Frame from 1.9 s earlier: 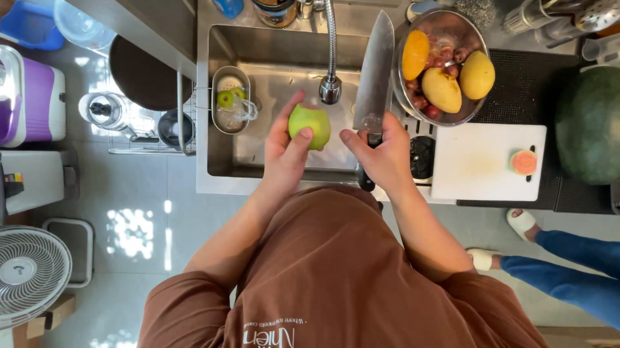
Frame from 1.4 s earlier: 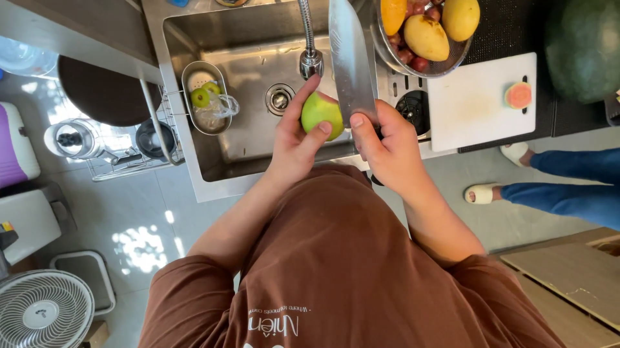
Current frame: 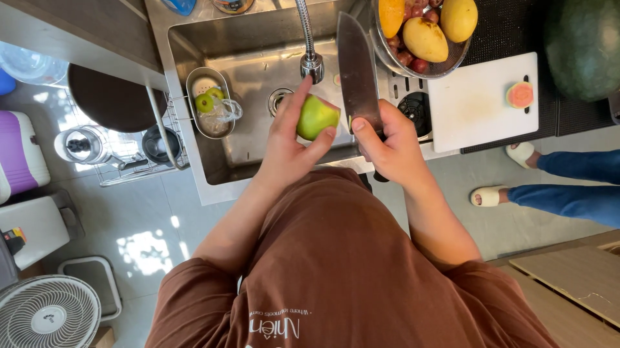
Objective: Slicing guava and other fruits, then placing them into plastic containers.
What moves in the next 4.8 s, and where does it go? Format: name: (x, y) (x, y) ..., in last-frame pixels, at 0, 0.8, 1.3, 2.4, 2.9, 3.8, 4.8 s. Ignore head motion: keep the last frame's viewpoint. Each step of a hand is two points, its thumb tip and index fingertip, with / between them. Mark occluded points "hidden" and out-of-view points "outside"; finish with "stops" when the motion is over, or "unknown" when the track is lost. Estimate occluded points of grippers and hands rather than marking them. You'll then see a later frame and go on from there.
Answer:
green guava: (317, 117) (309, 115) (314, 117) (295, 106) (289, 99) (293, 99) (320, 108)
large chef's knife with black handle: (360, 94) (358, 83) (345, 93) (372, 84) (353, 98) (355, 103) (325, 127)
left hand: (329, 128)/(308, 77) (303, 116)/(307, 82) (315, 121)/(309, 80) (291, 106)/(287, 74) (274, 99)/(276, 72) (276, 98)/(282, 72) (297, 103)/(311, 81)
right hand: (356, 121)/(356, 118) (354, 110)/(353, 107) (347, 119)/(344, 124) (350, 113)/(366, 90) (342, 131)/(346, 108) (357, 127)/(350, 121) (340, 151)/(337, 117)

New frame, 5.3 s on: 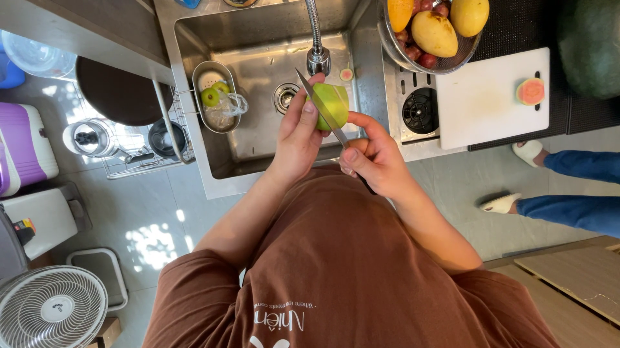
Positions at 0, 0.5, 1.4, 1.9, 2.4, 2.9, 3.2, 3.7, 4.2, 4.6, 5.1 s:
green guava: (328, 106) (331, 107) (283, 80) (312, 135) (310, 138) (327, 112) (330, 113) stops
large chef's knife with black handle: (334, 127) (340, 129) (373, 115) (391, 104) (385, 104) (355, 114) stops
left hand: (309, 103)/(319, 79) (318, 112)/(322, 77) (291, 92)/(253, 48) (303, 123)/(322, 105) (310, 124)/(314, 95) (307, 99)/(331, 99) (312, 99)/(336, 99) (313, 99)/(336, 105) (315, 100)/(338, 104) (315, 102)/(335, 101) (323, 104)/(338, 100)
right hand: (346, 150)/(342, 118) (356, 152)/(347, 119) (375, 148)/(370, 112) (382, 135)/(352, 117) (376, 126)/(355, 117) (359, 138)/(357, 137) (357, 136)/(355, 141) (358, 135)/(357, 143) (357, 137)/(357, 142) (356, 137)/(356, 128) (358, 137)/(360, 119)

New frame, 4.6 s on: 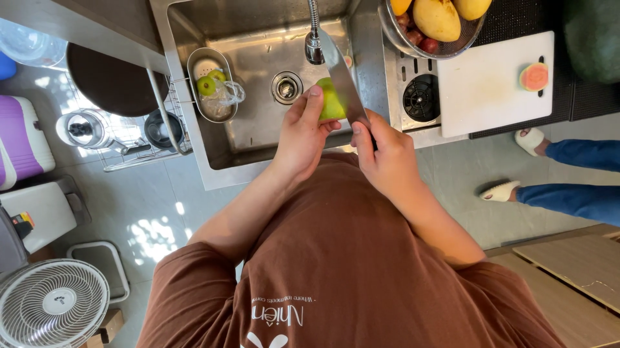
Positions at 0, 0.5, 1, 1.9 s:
large chef's knife with black handle: (352, 102) (353, 101) (366, 90) (360, 92)
left hand: (313, 89)/(333, 88) (320, 91)/(337, 87) (312, 85)/(336, 96) (321, 84)/(347, 91)
right hand: (355, 125)/(355, 116) (356, 124)/(359, 106) (364, 119)/(361, 128) (356, 120)/(359, 112)

